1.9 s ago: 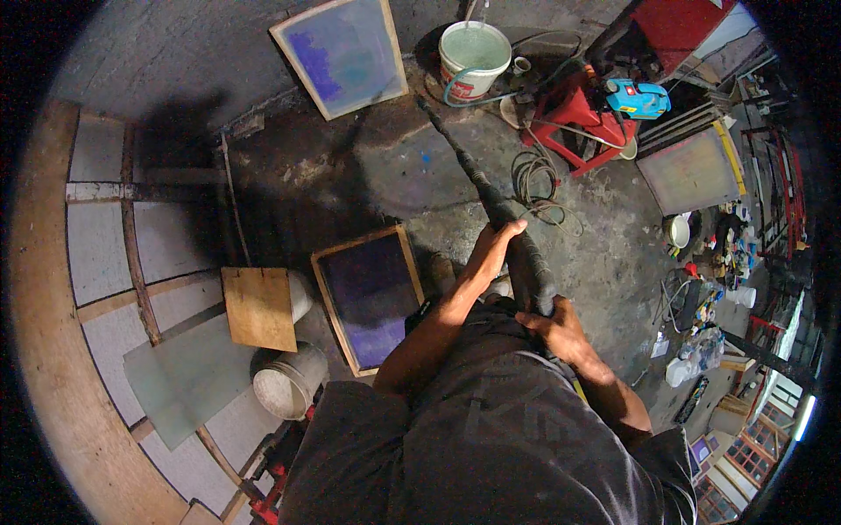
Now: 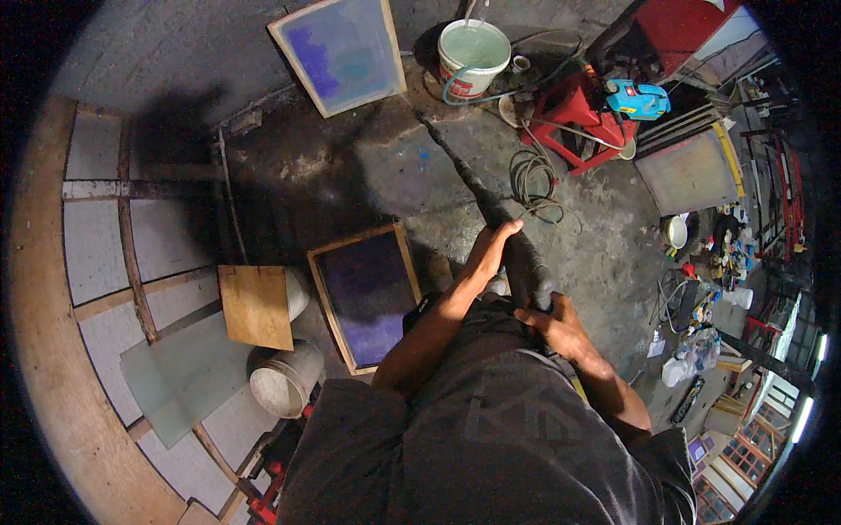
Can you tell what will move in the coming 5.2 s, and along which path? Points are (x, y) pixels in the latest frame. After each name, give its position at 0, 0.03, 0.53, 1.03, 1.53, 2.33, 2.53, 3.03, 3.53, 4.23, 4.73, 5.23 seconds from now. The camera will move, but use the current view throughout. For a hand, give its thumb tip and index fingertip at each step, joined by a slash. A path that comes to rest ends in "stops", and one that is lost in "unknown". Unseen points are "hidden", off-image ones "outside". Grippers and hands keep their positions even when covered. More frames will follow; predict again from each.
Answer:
black pressure washer spray gun: (489, 205) (489, 204) (490, 197) (488, 197) (494, 197) (491, 198) (492, 197) (488, 196) (475, 197) stops
left hand: (517, 223)/(517, 235) (517, 222)/(517, 234) (516, 216)/(515, 229) (516, 215)/(515, 228) (518, 214)/(518, 228) (518, 215)/(518, 230) (518, 213)/(518, 228) (513, 211)/(512, 223) (498, 212)/(495, 217) stops
right hand: (521, 313)/(533, 311) (521, 313)/(532, 311) (522, 307)/(532, 305) (522, 305)/(533, 305) (522, 304)/(533, 303) (521, 304)/(535, 302) (520, 304)/(534, 303) (517, 301)/(526, 295) (496, 290)/(508, 282) stops

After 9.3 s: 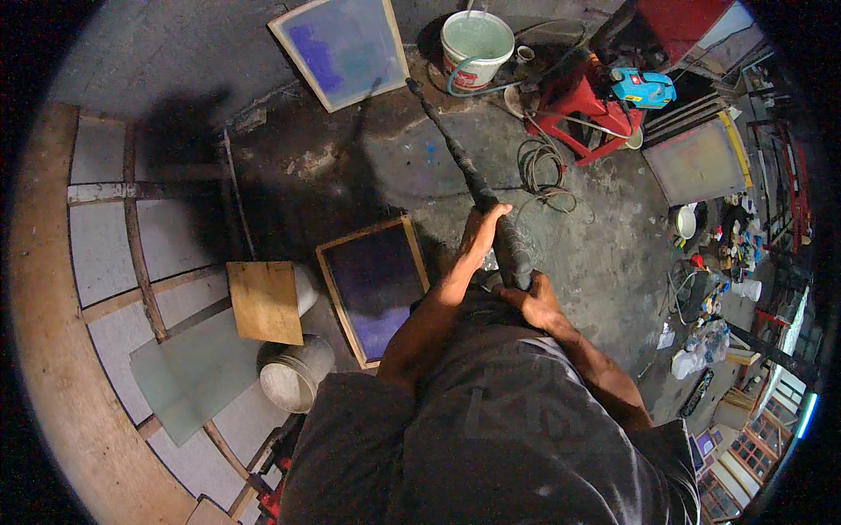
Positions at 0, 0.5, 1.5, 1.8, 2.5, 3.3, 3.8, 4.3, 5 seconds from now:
black pressure washer spray gun: (480, 188) (475, 187) (476, 186) (477, 183) (480, 182) (478, 184) (471, 191) (470, 194) (466, 198)

